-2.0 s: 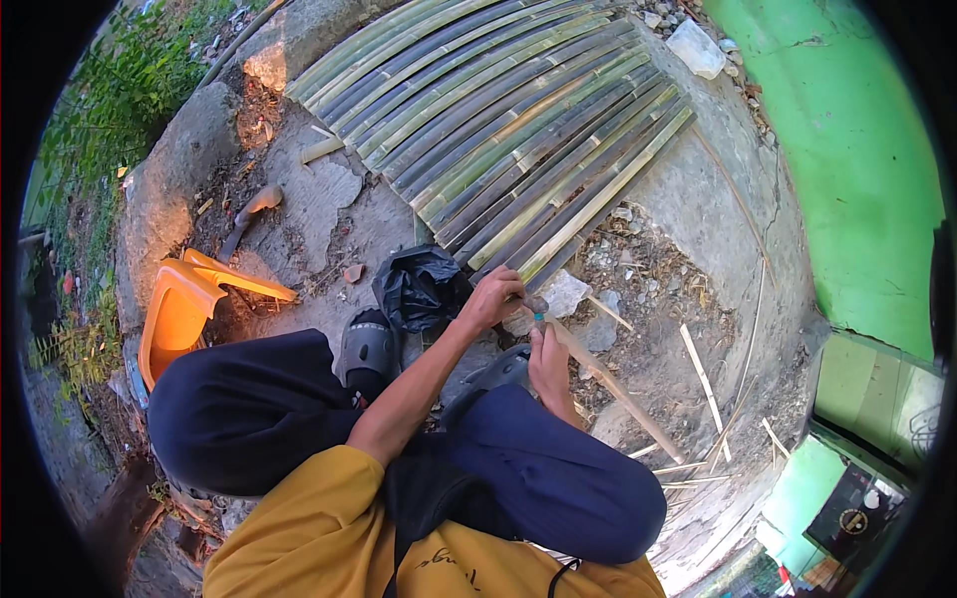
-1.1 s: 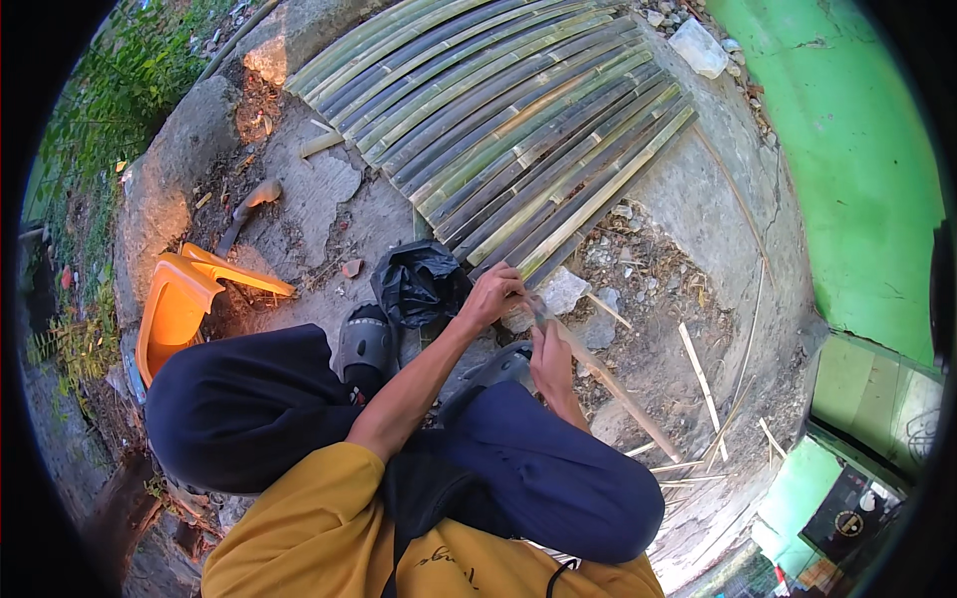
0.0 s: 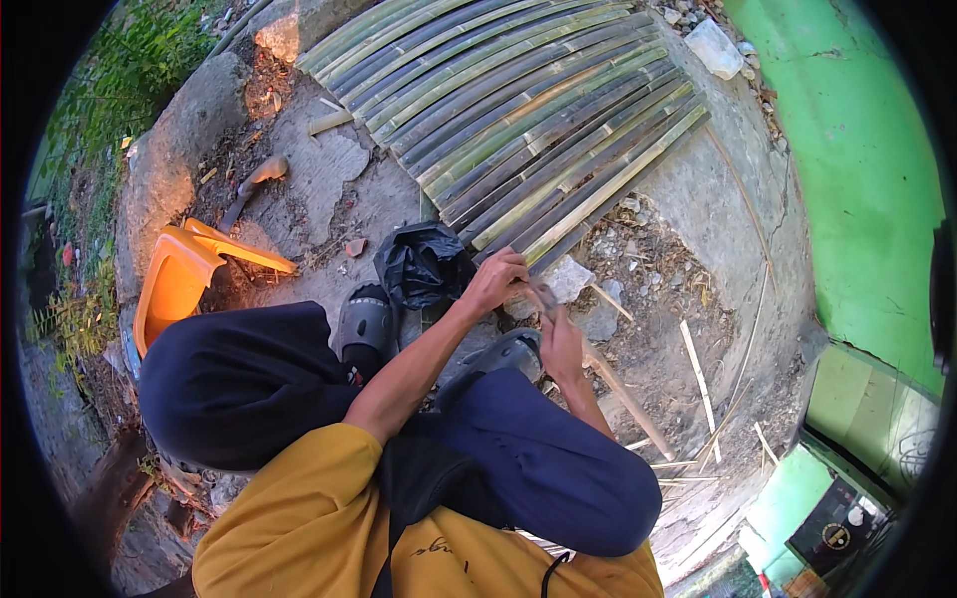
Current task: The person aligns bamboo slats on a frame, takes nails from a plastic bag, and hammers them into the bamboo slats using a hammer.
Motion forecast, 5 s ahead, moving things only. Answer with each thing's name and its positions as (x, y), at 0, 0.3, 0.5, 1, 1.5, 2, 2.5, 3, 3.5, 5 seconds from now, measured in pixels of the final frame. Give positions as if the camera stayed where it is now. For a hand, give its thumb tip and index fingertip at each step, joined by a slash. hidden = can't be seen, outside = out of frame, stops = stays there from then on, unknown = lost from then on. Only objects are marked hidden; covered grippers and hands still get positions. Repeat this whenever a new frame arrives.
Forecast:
right hand: (548, 313)/(551, 308) (553, 312)/(553, 309) (547, 312)/(547, 309) (551, 313)/(555, 304) (551, 310)/(553, 306) (546, 305)/(547, 306) (537, 280)/(550, 282) (531, 280)/(544, 282) (547, 312)/(551, 302) (550, 316)/(556, 307)

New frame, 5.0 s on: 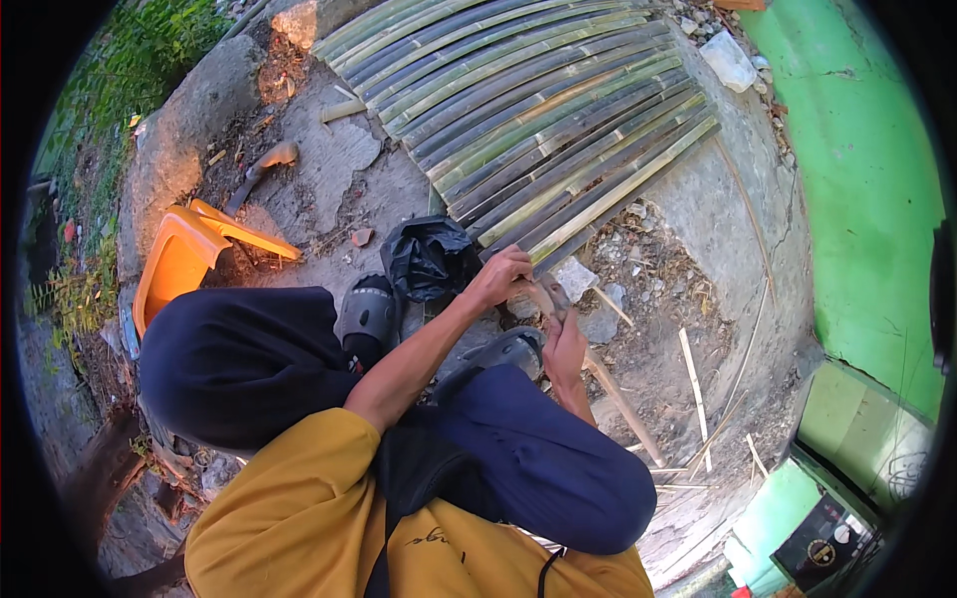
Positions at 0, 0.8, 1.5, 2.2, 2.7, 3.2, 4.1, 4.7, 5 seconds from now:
hammer with teal handle: (561, 312) (556, 311) (564, 293) (568, 294) (552, 315) (546, 315) (550, 318) (552, 313) (558, 315)
left hand: (529, 284)/(525, 275) (530, 288)/(525, 277) (529, 289)/(532, 271) (527, 291)/(528, 269) (524, 289)/(527, 266) (523, 291)/(524, 266) (519, 293)/(540, 262) stops
right hand: (550, 315)/(557, 307) (551, 310)/(556, 304) (538, 275)/(554, 273) (560, 286)/(562, 285) (547, 316)/(554, 305) stops

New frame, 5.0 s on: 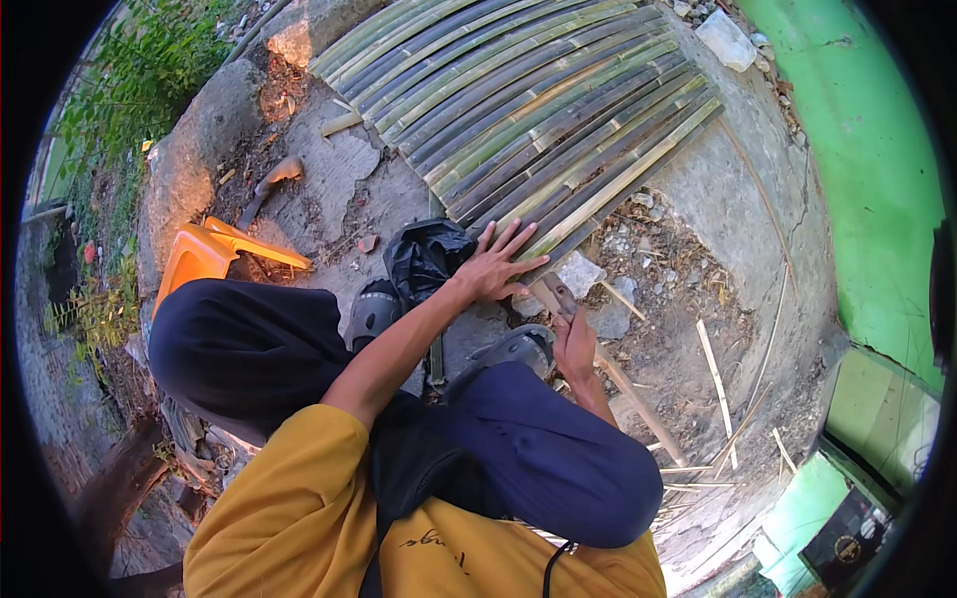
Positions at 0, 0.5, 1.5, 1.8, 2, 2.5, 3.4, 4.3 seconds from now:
left hand: (529, 286)/(549, 254) (529, 288)/(551, 257) (530, 283)/(530, 274) stops

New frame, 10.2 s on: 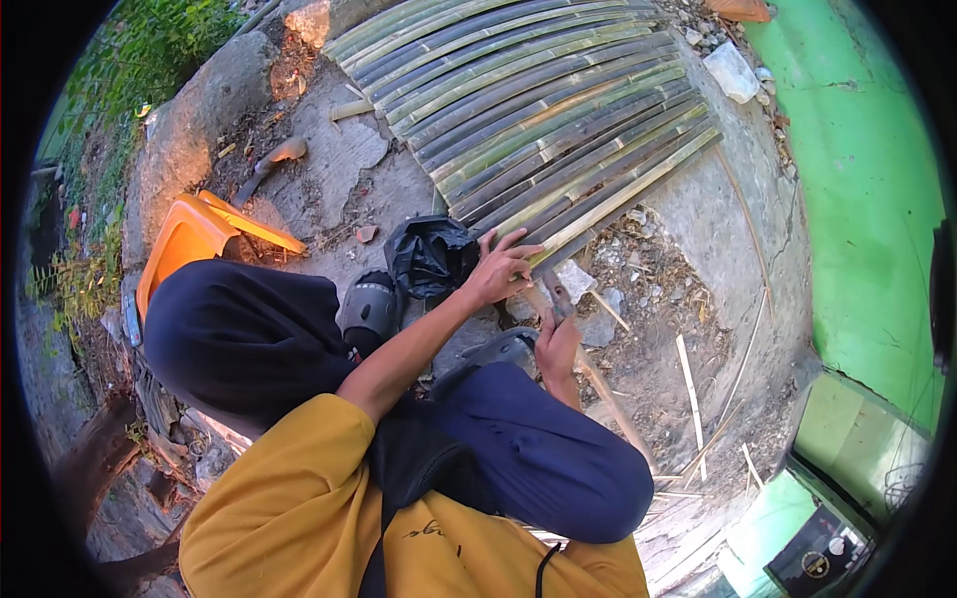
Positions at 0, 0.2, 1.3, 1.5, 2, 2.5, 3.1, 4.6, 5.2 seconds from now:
hammer with teal handle: (561, 308) (548, 308) (553, 310) (562, 305) (560, 308) (625, 341) (579, 343) (559, 294) (556, 281)
left hand: (526, 282)/(522, 278) (525, 284)/(521, 279) (526, 284)/(523, 279) (527, 285)/(524, 278) (528, 285)/(521, 280) (517, 292)/(523, 274) (467, 184)/(469, 175) (517, 290)/(528, 267) (520, 292)/(529, 269)
right hand: (548, 308)/(556, 304) (539, 312)/(546, 311) (541, 311)/(550, 308) (544, 307)/(555, 303) (553, 310)/(559, 310) (620, 329)/(619, 327) (581, 329)/(579, 335) (537, 284)/(552, 282) (536, 276)/(551, 271)

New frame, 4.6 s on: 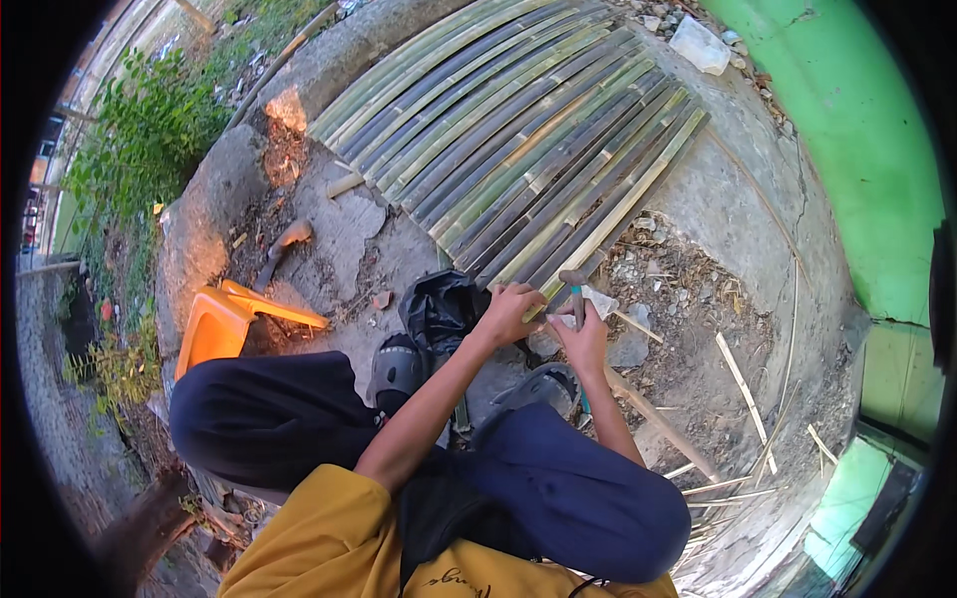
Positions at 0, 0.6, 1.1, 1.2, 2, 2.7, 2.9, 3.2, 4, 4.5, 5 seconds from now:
hammer with teal handle: (579, 320) (574, 307) (575, 309) (576, 309) (589, 324) (577, 345) (573, 347) (579, 345) (573, 345) (570, 347) (600, 338)
right hand: (554, 315)/(569, 309) (552, 306)/(566, 298) (553, 310)/(567, 303) (552, 310)/(568, 303) (576, 317)/(579, 312) (570, 350)/(575, 335) (567, 351)/(573, 333) (572, 350)/(578, 333) (571, 348)/(576, 333) (567, 350)/(573, 335) (592, 337)/(593, 332)

